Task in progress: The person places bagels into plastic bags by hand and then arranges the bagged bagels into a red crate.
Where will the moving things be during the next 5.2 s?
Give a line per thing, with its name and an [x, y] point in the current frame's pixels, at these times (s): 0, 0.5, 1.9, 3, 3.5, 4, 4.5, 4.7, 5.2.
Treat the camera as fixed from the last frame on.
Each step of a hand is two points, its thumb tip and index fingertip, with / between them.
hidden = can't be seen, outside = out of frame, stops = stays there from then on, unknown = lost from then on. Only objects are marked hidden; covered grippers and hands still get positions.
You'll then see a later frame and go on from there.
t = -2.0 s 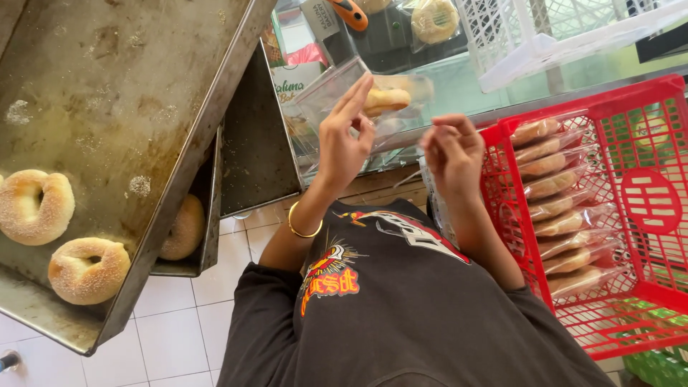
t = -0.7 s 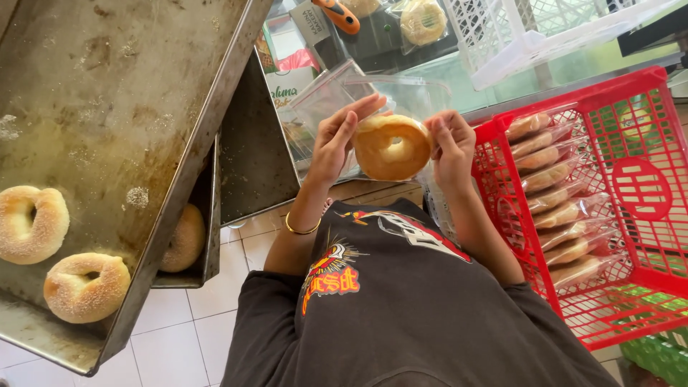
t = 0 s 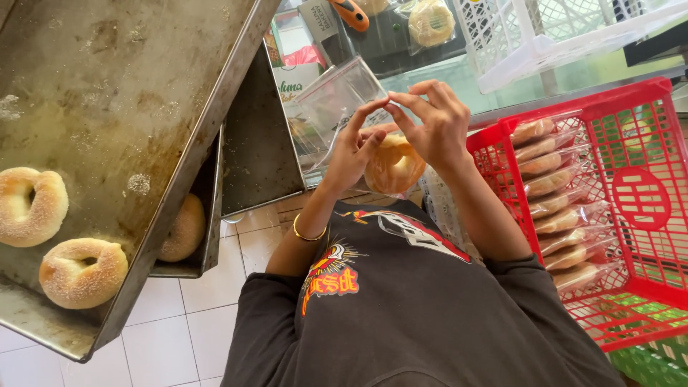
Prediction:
bagel in clear plastic bag: [393, 166] [391, 161] [390, 156] [368, 141] [382, 154] [382, 161] [380, 159] [381, 156] [377, 151]
left hand: [384, 130]/[385, 100] [382, 129]/[385, 101] [369, 125]/[380, 108] [321, 109]/[341, 96] [337, 125]/[351, 109] [328, 124]/[335, 133] [346, 132]/[328, 128] [349, 132]/[333, 126] [353, 136]/[339, 122]
right hand: [388, 105]/[393, 92] [394, 100]/[393, 90] [477, 52]/[474, 54] [401, 112]/[386, 104] [420, 127]/[405, 109] [429, 128]/[421, 141] [441, 134]/[432, 139] [416, 138]/[431, 132] [417, 146]/[411, 110]

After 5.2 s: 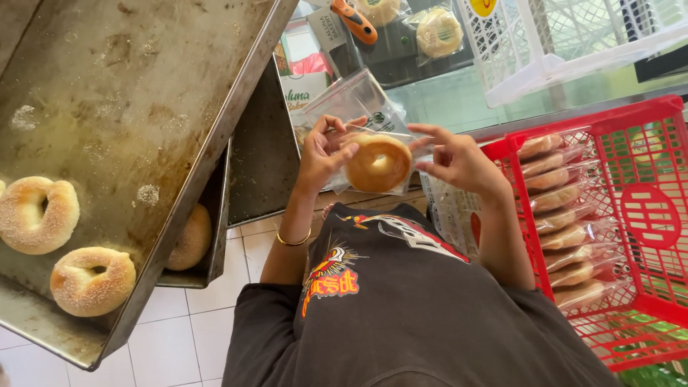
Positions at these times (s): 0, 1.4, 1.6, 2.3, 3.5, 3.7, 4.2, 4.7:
bagel in clear plastic bag: [378, 162] [597, 237] [616, 269] [555, 301] [610, 294] stops
clear plastic bag: hidden hidden hidden hidden hidden [366, 112] [380, 99] [350, 133]
left hand: [355, 147]/[342, 132] [463, 148]/[467, 134] [482, 166]/[489, 157] [509, 241]/[522, 233] [324, 122]/[322, 113] [302, 123]/[301, 114] [293, 122]/[295, 118] [337, 132]/[307, 83]
right hand: [419, 157]/[412, 121] [589, 264]/[615, 254] [609, 292]/[647, 295] [545, 297]/[569, 308] [396, 138]/[401, 122] [399, 94]/[418, 86] [413, 70]/[425, 71] [408, 112]/[408, 98]

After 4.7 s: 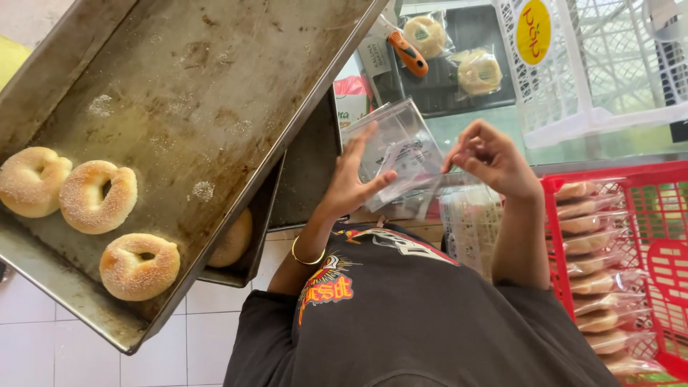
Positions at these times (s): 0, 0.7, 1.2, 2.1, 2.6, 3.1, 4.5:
sugar-coated bagel: [98, 197] [98, 197] [98, 197] [98, 197] [98, 197] [98, 197] [155, 187]
clear plastic bag: [403, 172] [381, 168] [378, 178] [319, 189] [318, 171] [282, 167] [103, 126]
left hand: [390, 169]/[369, 123] [371, 162]/[368, 167] [358, 174]/[359, 161] [294, 209]/[304, 180] [305, 182]/[317, 157] [259, 180]/[267, 146] [19, 158]/[18, 165]
right hand: [458, 160]/[461, 148] [401, 159]/[407, 156] [397, 169]/[399, 160] [343, 211]/[334, 189] [335, 195]/[328, 161] [305, 194]/[292, 138] [140, 192]/[149, 169]

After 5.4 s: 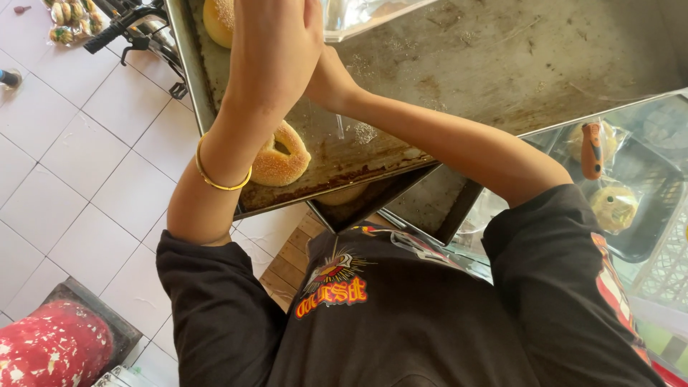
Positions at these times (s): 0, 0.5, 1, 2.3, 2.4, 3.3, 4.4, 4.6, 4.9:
sugar-coated bagel: [313, 72] [320, 69] [373, 102] outside outside [624, 293] outside outside [682, 268]
clear plastic bag: hidden hidden hidden [569, 220] [577, 237] [577, 274] [677, 258] [676, 253] [645, 244]
right hand: [290, 69]/[290, 55] [314, 40]/[313, 39] [393, 103]/[380, 60] outside outside [582, 289]/[588, 241] [678, 296]/outside [681, 283]/[685, 283] [629, 272]/[633, 269]

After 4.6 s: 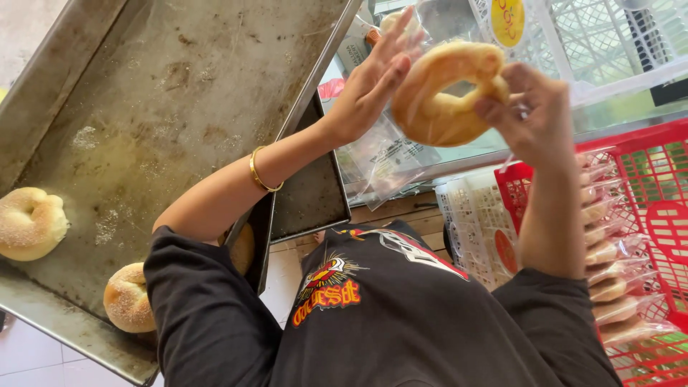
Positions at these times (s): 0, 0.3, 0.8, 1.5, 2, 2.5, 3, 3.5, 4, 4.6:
sugar-coated bagel: [449, 94] [428, 109] [420, 129] [411, 139] [412, 134] [414, 113] [415, 109] [436, 124] [452, 157] [449, 151]
clear plastic bag: [449, 84] [433, 95] [427, 113] [415, 125] [416, 122] [421, 99] [420, 96] [437, 111] [453, 153] [450, 149]
left hand: [402, 63]/[402, 13] [397, 62]/[418, 32] [401, 65]/[422, 53] [409, 93]/[432, 53] [410, 90]/[435, 51] [392, 62]/[408, 26] [383, 47]/[400, 14] [397, 66]/[416, 39] [404, 120]/[438, 103] [401, 120]/[391, 121]
right hand: [476, 97]/[484, 92] [453, 119]/[458, 111] [519, 93]/[513, 91] [443, 52]/[446, 51] [456, 38]/[468, 43] [598, 23]/[594, 34] [498, 95]/[468, 70] [493, 88]/[486, 68] [511, 125]/[502, 112] [513, 110]/[524, 137]

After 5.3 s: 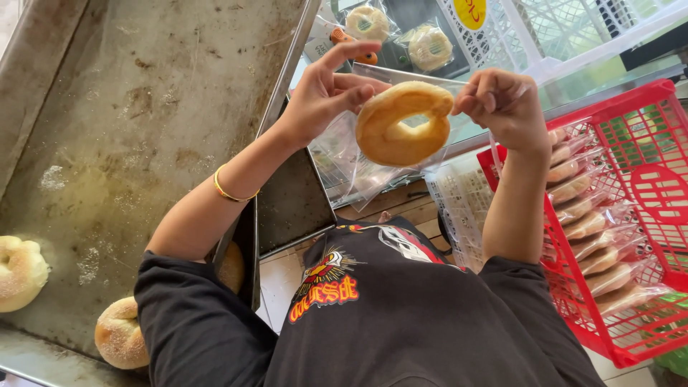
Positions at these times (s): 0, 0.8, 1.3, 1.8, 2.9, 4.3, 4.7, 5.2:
sugar-coated bagel: [404, 124] [378, 125] [372, 117] [369, 121] [468, 225] [529, 280] [525, 281] [511, 274]
clear plastic bag: [404, 124] [378, 122] [377, 117] [374, 120] [469, 229] [532, 277] [527, 277] [514, 271]
left hand: [367, 91]/[378, 54] [352, 62]/[372, 63] [342, 50]/[364, 53] [342, 60]/[361, 60] [518, 205]/[532, 199] [491, 279]/[491, 268] [488, 283]/[482, 278] [481, 279]/[479, 277]
right hand: [464, 104]/[491, 107] [429, 126]/[429, 124] [583, 179]/[510, 184] [400, 212]/[408, 196] [481, 234]/[517, 193] [509, 280]/[547, 272] [505, 280]/[538, 274] [503, 290]/[537, 276]

